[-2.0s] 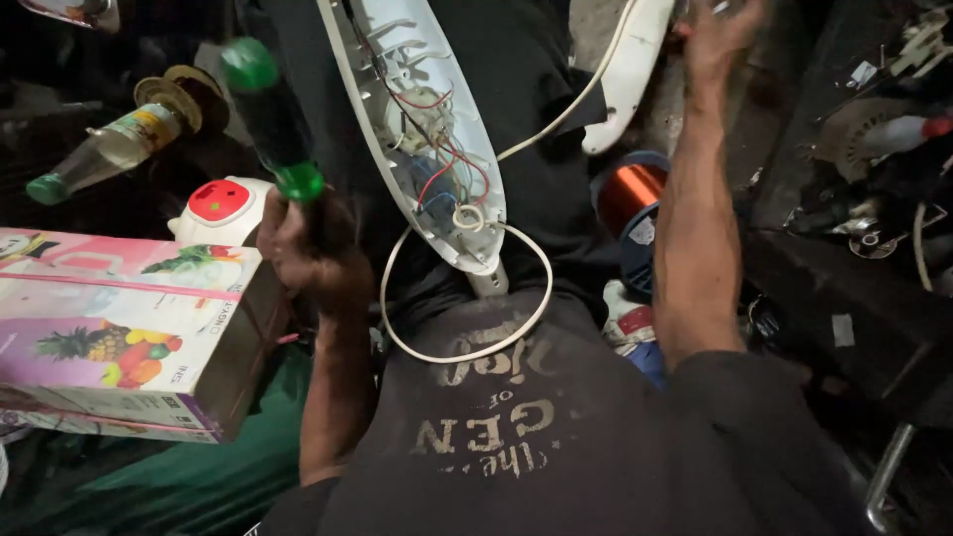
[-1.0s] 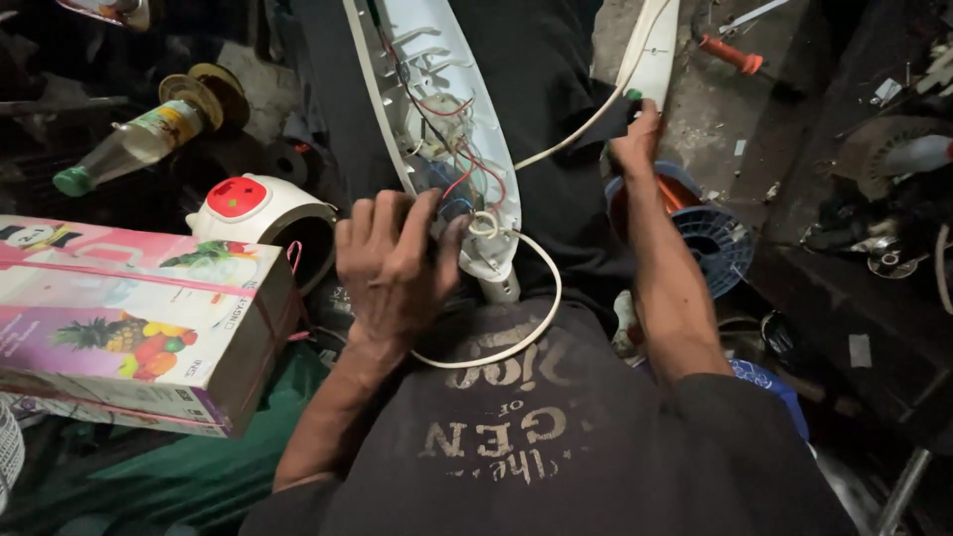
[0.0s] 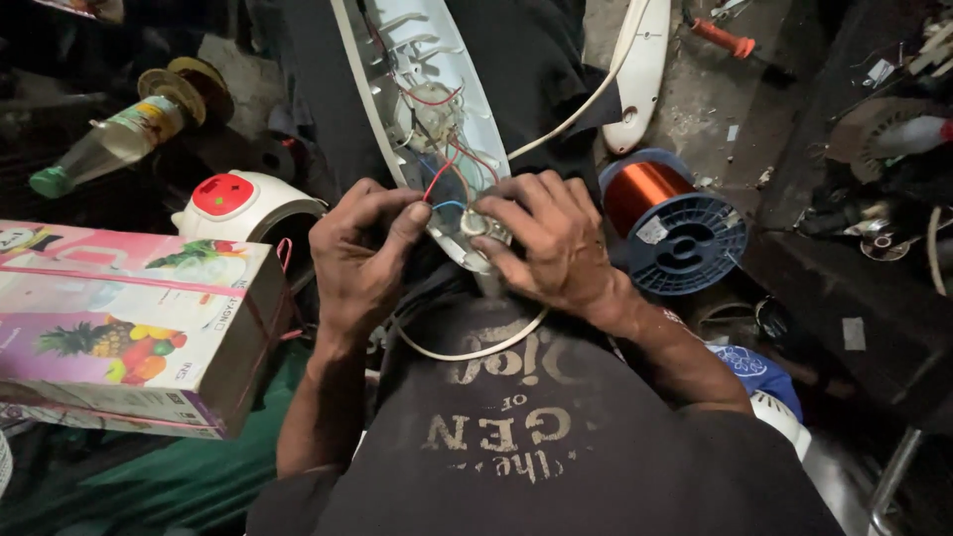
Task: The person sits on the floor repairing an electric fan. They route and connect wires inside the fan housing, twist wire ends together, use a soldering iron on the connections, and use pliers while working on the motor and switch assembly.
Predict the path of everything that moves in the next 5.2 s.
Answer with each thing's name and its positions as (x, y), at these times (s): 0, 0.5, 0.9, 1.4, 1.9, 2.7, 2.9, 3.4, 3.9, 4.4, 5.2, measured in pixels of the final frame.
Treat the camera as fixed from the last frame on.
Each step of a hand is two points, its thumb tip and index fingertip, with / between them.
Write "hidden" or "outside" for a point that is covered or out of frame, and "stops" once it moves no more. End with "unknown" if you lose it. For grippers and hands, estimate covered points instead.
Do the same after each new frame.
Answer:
knotted white power cord: (475, 223) (530, 196) (568, 170) (596, 130) (610, 109) (600, 137) (594, 140) (589, 139) (581, 148) (572, 167) (531, 233)
left hand: (424, 201)/(428, 193) (422, 205)/(394, 178) (422, 206)/(376, 163) (418, 214)/(368, 155) (417, 219)/(372, 164) (414, 195)/(387, 168) (420, 189)/(399, 164) (418, 184)/(388, 152) (414, 183)/(378, 146) (415, 184)/(373, 145) (504, 223)/(501, 195)
right hand: (472, 237)/(476, 208) (540, 212)/(533, 199) (585, 168)/(568, 155) (617, 129)/(590, 114) (629, 106)/(624, 86) (617, 136)/(610, 111) (610, 136)/(601, 111) (604, 134)/(600, 114) (597, 141)/(594, 125) (584, 159)/(583, 141) (538, 229)/(524, 205)

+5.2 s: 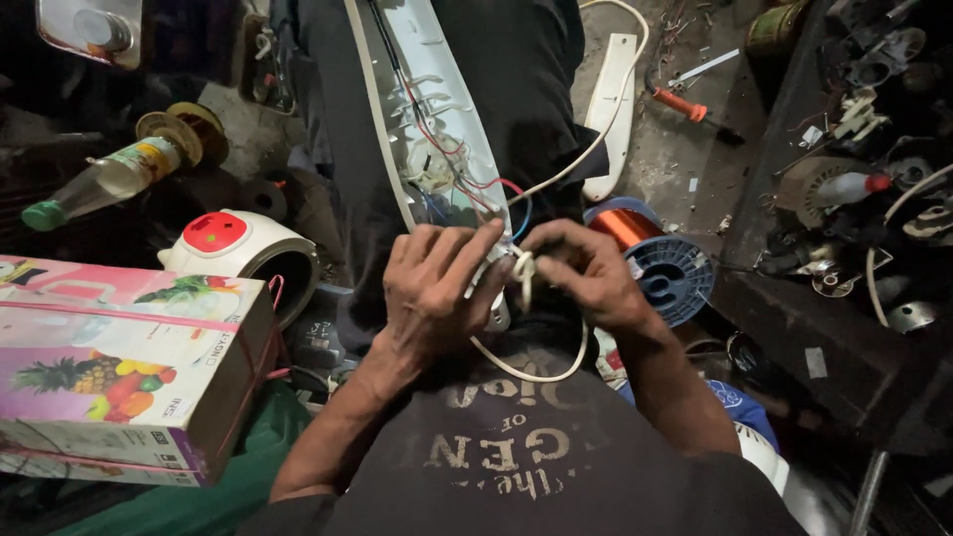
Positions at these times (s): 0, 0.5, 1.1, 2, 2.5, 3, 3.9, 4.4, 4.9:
white electric fan body with open housing and wiring: (436, 164) (432, 158) (430, 159) (433, 165) (437, 163) (415, 165) (426, 156) stops
knotted white power cord: (523, 266) (505, 280) (514, 250) stops
left hand: (504, 254)/(501, 228) (481, 265)/(489, 259) (357, 216)/(346, 197) (388, 222)/(379, 206) (414, 202)/(402, 181) (375, 181)/(363, 162) (402, 120)/(375, 74) outside unknown
right hand: (532, 261)/(518, 239) (516, 242)/(511, 231) (539, 174)/(548, 168) (487, 255)/(496, 249) (487, 163)/(498, 141) (401, 82)/(418, 81) (430, 89)/(435, 100) (416, 97)/(432, 98) (412, 99)/(436, 106)

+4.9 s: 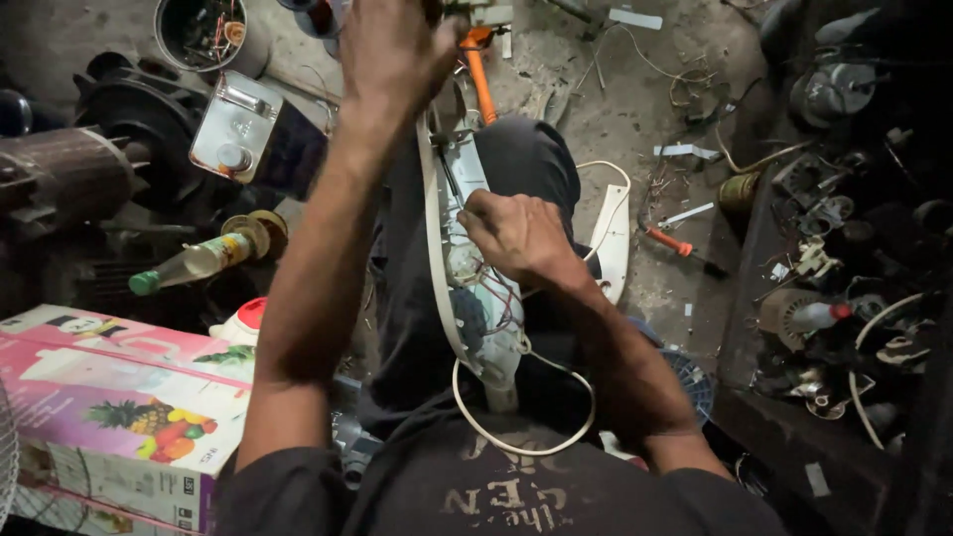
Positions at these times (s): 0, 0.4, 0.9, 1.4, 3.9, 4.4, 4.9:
white electric fan body with open housing and wiring: (468, 250) (463, 255) (462, 250) (458, 250) (459, 216) (456, 213) (464, 226)
right hand: (463, 213)/(477, 220) (467, 233)/(476, 239) (475, 251)/(495, 258) (492, 268)/(502, 268) (464, 213)/(466, 211) (466, 214)/(470, 212) (481, 30)/(484, 8)

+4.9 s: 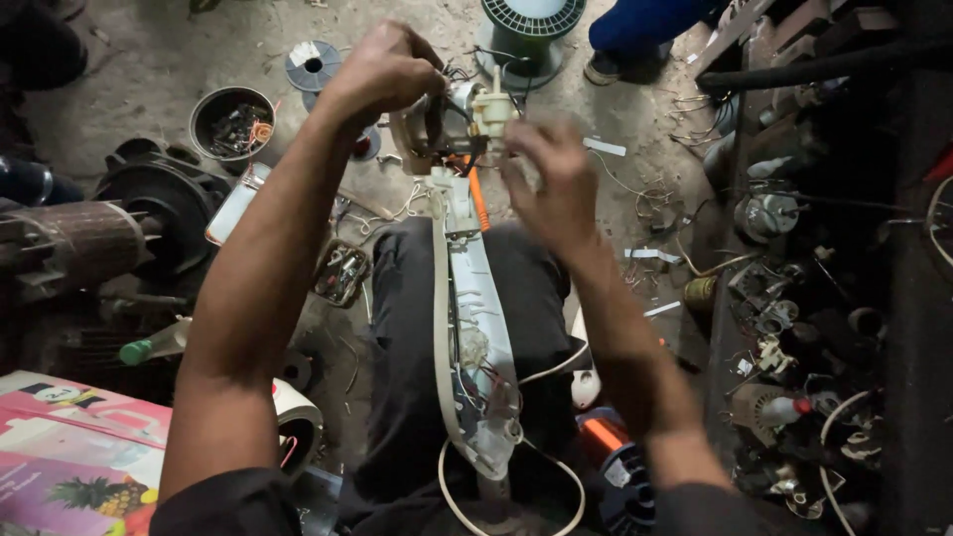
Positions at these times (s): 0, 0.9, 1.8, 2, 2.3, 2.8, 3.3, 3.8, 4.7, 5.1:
white electric fan body with open housing and wiring: (472, 305) (467, 301) (472, 294) (472, 297) (475, 300) (483, 304) (483, 304) (489, 326) (481, 333) (481, 327)
left hand: (441, 87)/(437, 85) (441, 92)/(447, 74) (464, 60)/(450, 56) (459, 64)/(456, 62) (475, 34)/(431, 70) (418, 121)/(412, 106) (414, 341)/(418, 318) (464, 356)/(480, 351) (481, 332)/(477, 332) (466, 324)/(466, 325)
right hand: (495, 153)/(498, 139) (496, 41)/(497, 39) outside outside (582, 43)/(576, 44) (616, 189)/(618, 175) (515, 387)/(511, 365) (505, 374)/(507, 374) (509, 365)/(518, 351) (530, 340)/(530, 339)

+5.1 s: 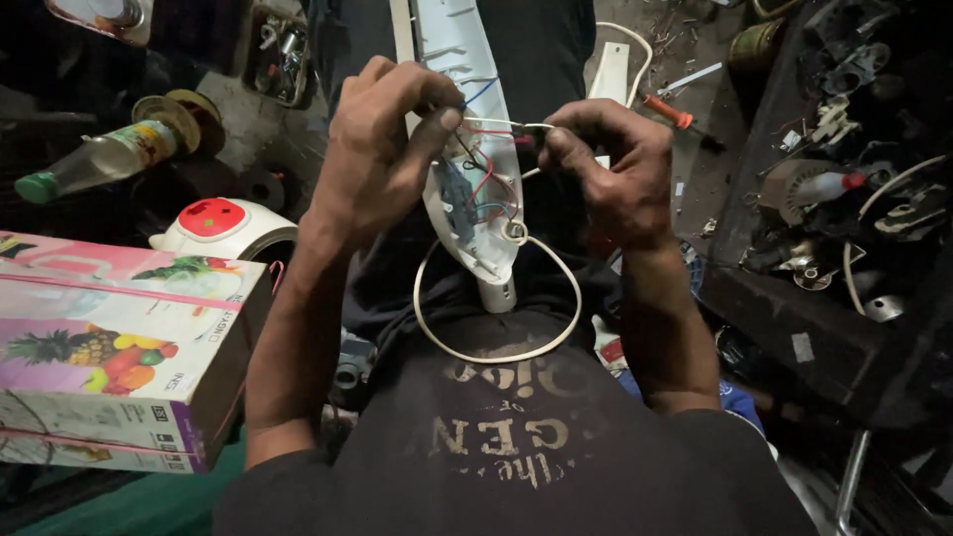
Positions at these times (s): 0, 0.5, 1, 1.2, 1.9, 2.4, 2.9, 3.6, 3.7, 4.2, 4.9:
short piece of thin white wire: (514, 124) (517, 152) (523, 149) (517, 157) (534, 143) (545, 163) (563, 129) (667, 67) (671, 65) hidden hidden
left hand: (452, 116)/(452, 118) (442, 119)/(446, 114) (469, 159)/(476, 143) (467, 158)/(478, 148) (468, 150)/(489, 148) (473, 150)/(501, 141) (472, 154)/(510, 154) (489, 139)/(505, 126) (492, 140)/(510, 122) (500, 138)/(518, 129) (458, 141)/(457, 128)
right hand: (546, 132)/(546, 131) (556, 170)/(552, 159) (553, 166)/(546, 140) (535, 170)/(532, 155) (558, 149)/(554, 147) (575, 164)/(560, 173) (616, 85)/(603, 113) (624, 111)/(657, 85) (651, 99)/(679, 66) (547, 139)/(546, 143) (563, 148)/(530, 158)

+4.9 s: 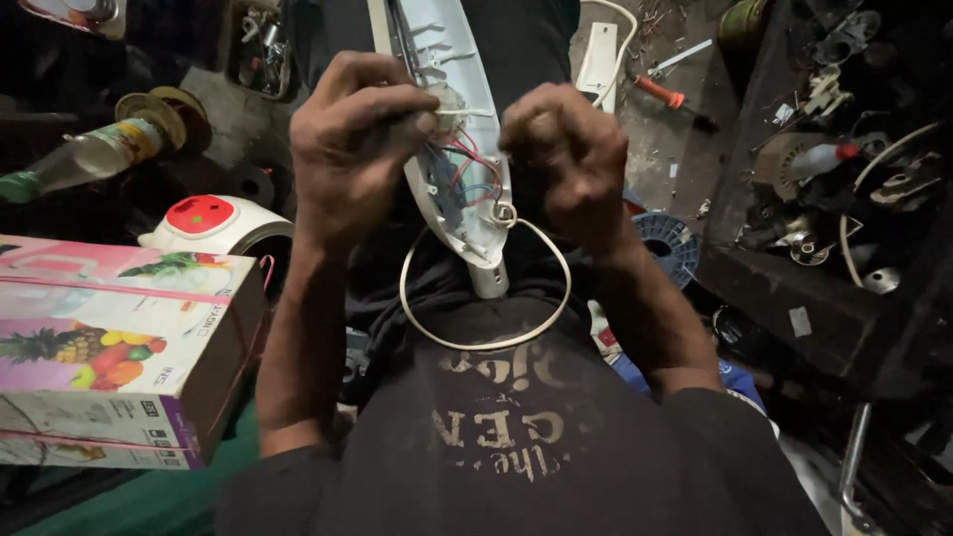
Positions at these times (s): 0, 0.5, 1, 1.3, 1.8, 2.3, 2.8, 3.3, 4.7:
white electric fan body with open housing and wiring: (451, 119) (451, 119) (451, 119) (432, 109) (436, 108) (442, 108) (434, 109) (433, 100) (434, 83)
left hand: (436, 113)/(433, 98) (441, 122)/(436, 96) (459, 124)/(441, 97) (473, 147)/(475, 142) (423, 157)/(421, 139) (505, 197)/(517, 147) (448, 207)/(384, 150) (456, 220)/(397, 135) (458, 76)/(445, 93)
right hand: (542, 113)/(510, 128) (449, 117)/(445, 101) (461, 92)/(455, 86) (455, 105)/(448, 98) (498, 50)/(501, 53) (479, 120)/(476, 118) (469, 144)/(485, 155) (444, 156)/(453, 156) (509, 114)/(504, 88)

